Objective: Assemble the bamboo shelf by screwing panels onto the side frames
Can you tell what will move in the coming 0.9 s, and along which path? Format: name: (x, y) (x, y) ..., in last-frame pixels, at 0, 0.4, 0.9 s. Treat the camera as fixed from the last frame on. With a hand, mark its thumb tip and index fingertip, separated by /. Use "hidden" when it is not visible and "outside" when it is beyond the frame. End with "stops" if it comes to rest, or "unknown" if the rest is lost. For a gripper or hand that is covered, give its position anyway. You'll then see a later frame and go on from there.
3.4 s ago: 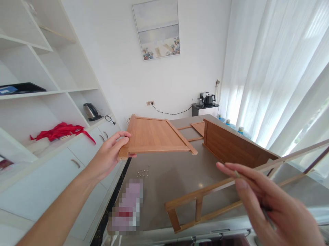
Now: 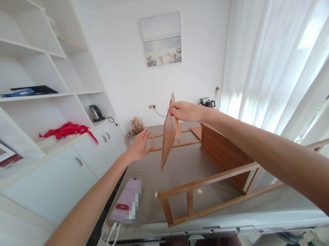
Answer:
bamboo shelf panel: (170, 133) (174, 155) (176, 165)
left hand: (154, 147)/(153, 133) (166, 156)/(170, 148) (180, 189)/(185, 173)
right hand: (171, 114)/(173, 118) (166, 147)/(171, 147) (170, 155)/(174, 158)

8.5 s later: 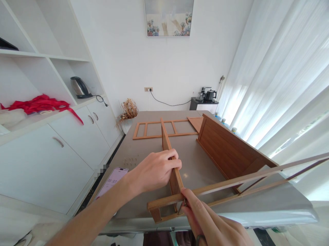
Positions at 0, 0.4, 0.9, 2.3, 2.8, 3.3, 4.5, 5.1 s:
bamboo shelf panel: (169, 148) (169, 148) (172, 150) (171, 153) (172, 154) (171, 154) stops
metal hex key: (200, 240) (200, 239) (199, 238) hidden hidden (197, 224) (188, 214) (186, 214)
left hand: (170, 164)/(174, 173) (169, 165)/(174, 173) (176, 200)/(183, 176) (174, 199)/(187, 182) (180, 204)/(187, 182) (179, 200)/(186, 181) stops

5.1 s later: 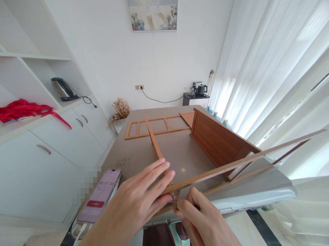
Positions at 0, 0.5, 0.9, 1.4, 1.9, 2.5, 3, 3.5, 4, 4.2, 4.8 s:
bamboo shelf panel: (156, 149) (157, 149) (156, 149) (156, 149) (154, 150) (161, 147) (160, 149) (161, 150) stops
left hand: (168, 193)/(173, 174) (167, 194)/(174, 173) (168, 193)/(175, 173) (166, 192)/(176, 176) (167, 191)/(173, 172) (167, 188)/(176, 176) (170, 193)/(183, 185) (168, 191)/(183, 187) (169, 189)/(176, 188) (168, 189)/(171, 191) (167, 190)/(172, 195)
right hand: (183, 209)/(185, 225) (182, 208)/(179, 209) (180, 211)/(178, 217) (176, 212)/(174, 216) (173, 212)/(170, 216) (174, 210)/(172, 216) (173, 212)/(173, 215) (175, 211)/(172, 214) (176, 211)/(174, 216) (175, 210)/(173, 216) (177, 212)/(173, 213)

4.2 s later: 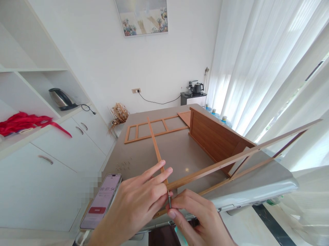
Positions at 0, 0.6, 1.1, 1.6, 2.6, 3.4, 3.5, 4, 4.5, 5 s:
right hand: (171, 211)/(169, 216) (173, 212)/(169, 213) (174, 212)/(170, 213) (173, 218)/(168, 219) (181, 208)/(176, 210) (179, 212)/(172, 215) (178, 213)/(171, 216) (182, 204)/(171, 204) (184, 203)/(175, 204) (185, 205)/(175, 207)

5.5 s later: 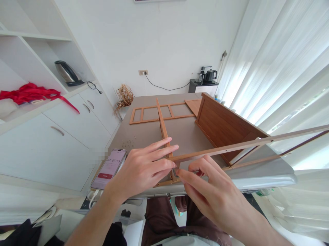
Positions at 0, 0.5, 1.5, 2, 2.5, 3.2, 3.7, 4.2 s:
right hand: (188, 178)/(178, 177) (186, 178)/(179, 179) (176, 181)/(171, 183) (184, 182)/(174, 180) (186, 180)/(180, 182) (185, 177)/(176, 176) (175, 181)/(170, 188) (185, 180)/(176, 180)

